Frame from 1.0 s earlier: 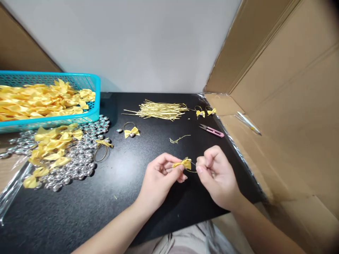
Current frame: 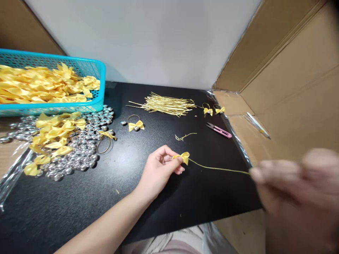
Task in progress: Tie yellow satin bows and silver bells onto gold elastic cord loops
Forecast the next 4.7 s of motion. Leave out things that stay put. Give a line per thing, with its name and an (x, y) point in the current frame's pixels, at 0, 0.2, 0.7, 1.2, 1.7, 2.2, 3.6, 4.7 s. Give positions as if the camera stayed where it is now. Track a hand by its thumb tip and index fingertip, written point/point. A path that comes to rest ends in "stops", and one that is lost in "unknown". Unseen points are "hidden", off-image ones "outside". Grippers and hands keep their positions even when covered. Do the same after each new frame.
yellow satin bow with silver bell: (182, 157) (189, 164) (188, 162) (189, 162) (189, 163) (192, 165) (190, 167) (180, 154)
gold thread with needle: (220, 169) (199, 170) (195, 168) (195, 169) (194, 169) (194, 173) (189, 169) (196, 170)
left hand: (186, 159)/(177, 161) (193, 164)/(181, 166) (192, 164)/(181, 165) (192, 164)/(181, 166) (190, 167)/(184, 170) (188, 175)/(194, 179) (191, 172)/(186, 176) (183, 157)/(174, 159)
right hand: (255, 174)/(278, 189) (202, 172)/(217, 181) (198, 172)/(213, 181) (197, 172)/(212, 181) (196, 174)/(213, 182) (198, 180)/(212, 190) (188, 173)/(197, 174) (256, 246)/(231, 187)

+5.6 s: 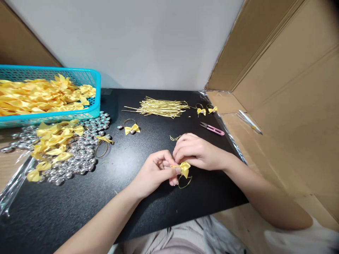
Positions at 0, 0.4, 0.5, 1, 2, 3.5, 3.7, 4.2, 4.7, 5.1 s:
yellow satin bow with silver bell: (183, 169) (181, 166) (181, 166) (182, 169) (164, 159) (182, 165) (184, 167) (182, 165) (182, 164) (178, 162)
gold thread with needle: (184, 185) (183, 183) (184, 182) (181, 152) (183, 135) (183, 156) (183, 159) (183, 159) (183, 157) (182, 154)
left hand: (186, 169)/(173, 169) (183, 166)/(171, 166) (182, 166)/(171, 166) (183, 169)/(169, 169) (163, 158)/(153, 159) (179, 161)/(174, 166) (180, 163)/(174, 169) (179, 163)/(180, 166) (183, 167)/(181, 162) (180, 162)/(176, 160)
right hand: (178, 160)/(178, 168) (178, 154)/(177, 160) (177, 154)/(177, 159) (182, 140)/(182, 143) (193, 128)/(192, 131) (183, 155)/(194, 160) (183, 153)/(196, 157) (182, 156)/(194, 161) (182, 152)/(196, 155) (181, 162)/(188, 160)

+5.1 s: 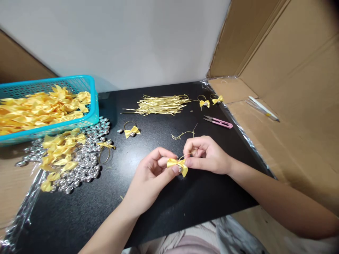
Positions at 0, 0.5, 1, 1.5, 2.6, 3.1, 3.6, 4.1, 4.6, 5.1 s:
yellow satin bow with silver bell: (178, 166) (186, 177) (174, 171) (148, 171) (163, 164) stops
gold thread with needle: (183, 157) (187, 164) (186, 156) (179, 152) (173, 150) hidden hidden hidden hidden (205, 165)
left hand: (181, 166)/(176, 163) (185, 175)/(178, 178) (172, 168)/(170, 173) (150, 175)/(155, 172) (174, 191)/(167, 160) (189, 171)/(173, 151) (189, 171)/(173, 151) (185, 166)/(170, 150) (186, 169)/(170, 150) (149, 116)/(151, 112)
right hand: (181, 167)/(190, 162) (178, 156)/(203, 154) (182, 155)/(204, 148) (203, 136)/(215, 137) (219, 94)/(210, 89) unknown

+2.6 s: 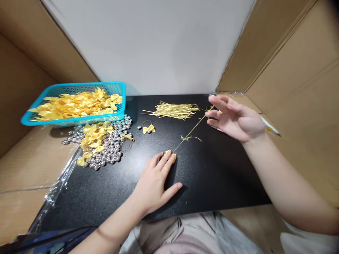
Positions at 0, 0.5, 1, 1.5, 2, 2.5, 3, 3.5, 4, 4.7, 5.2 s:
gold thread with needle: (191, 132) hidden hidden hidden (205, 140) (212, 147) (208, 144) (199, 144) (205, 136) stops
flat gold cord: hidden hidden hidden hidden hidden hidden hidden hidden (162, 108) (183, 139) (179, 134)
left hand: (179, 182)/(176, 156) (193, 167)/(181, 149) (193, 168)/(181, 150) (191, 163)/(178, 148) (191, 166)/(178, 149) (164, 118)/(166, 115) unknown
right hand: (223, 104)/(217, 100) (201, 79)/(200, 88) (203, 99)/(202, 99) (216, 91)/(213, 90) (215, 97)/(214, 96) (216, 117)/(212, 116) (202, 123)/(200, 123) (200, 128)/(196, 129) (199, 127)/(197, 124) (188, 132)/(186, 130) (179, 146)/(179, 136)

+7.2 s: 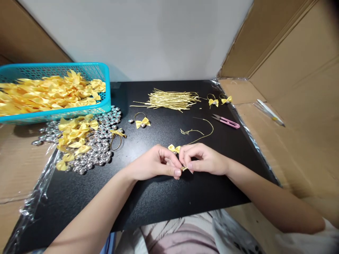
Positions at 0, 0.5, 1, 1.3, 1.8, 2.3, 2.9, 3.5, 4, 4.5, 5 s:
flat gold cord: (184, 169) (183, 170) (182, 164) (181, 163) (180, 160) (177, 158) (182, 139) (183, 151) (184, 143) (176, 139) (177, 140)
left hand: (183, 177)/(182, 172) (182, 176)/(182, 172) (183, 169)/(179, 161) (182, 167)/(178, 159) (182, 167)/(177, 159) (172, 145)/(168, 146) (183, 156)/(180, 164) (177, 151)/(172, 159) (181, 154)/(175, 162) (176, 150)/(175, 156) (177, 147)/(175, 154)
right hand: (183, 168)/(195, 174) (181, 169)/(192, 177) (182, 161)/(184, 167) (181, 164)/(181, 166) (180, 161)/(180, 164) (182, 156)/(184, 161) (184, 152)/(182, 153) (186, 154)/(183, 144) (192, 137)/(188, 142) (185, 148)/(183, 142) (181, 147)/(182, 150)

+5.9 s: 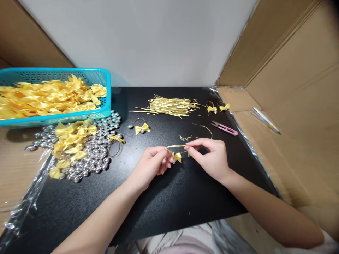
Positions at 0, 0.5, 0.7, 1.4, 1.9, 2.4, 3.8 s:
flat gold cord: (177, 146) (181, 151) (182, 152) (184, 154) (175, 144) (178, 149) (177, 140)
left hand: (171, 153)/(172, 163) (179, 152)/(183, 162) (181, 153)/(182, 164) (183, 154)/(184, 165) (176, 152)/(178, 160) (179, 161)/(179, 169) (183, 159)/(178, 160)
right hand: (186, 148)/(185, 147) (184, 150)/(190, 149) (184, 150)/(190, 150) (183, 151)/(190, 151) (185, 154)/(186, 146) (183, 159)/(183, 162) (185, 153)/(185, 155)

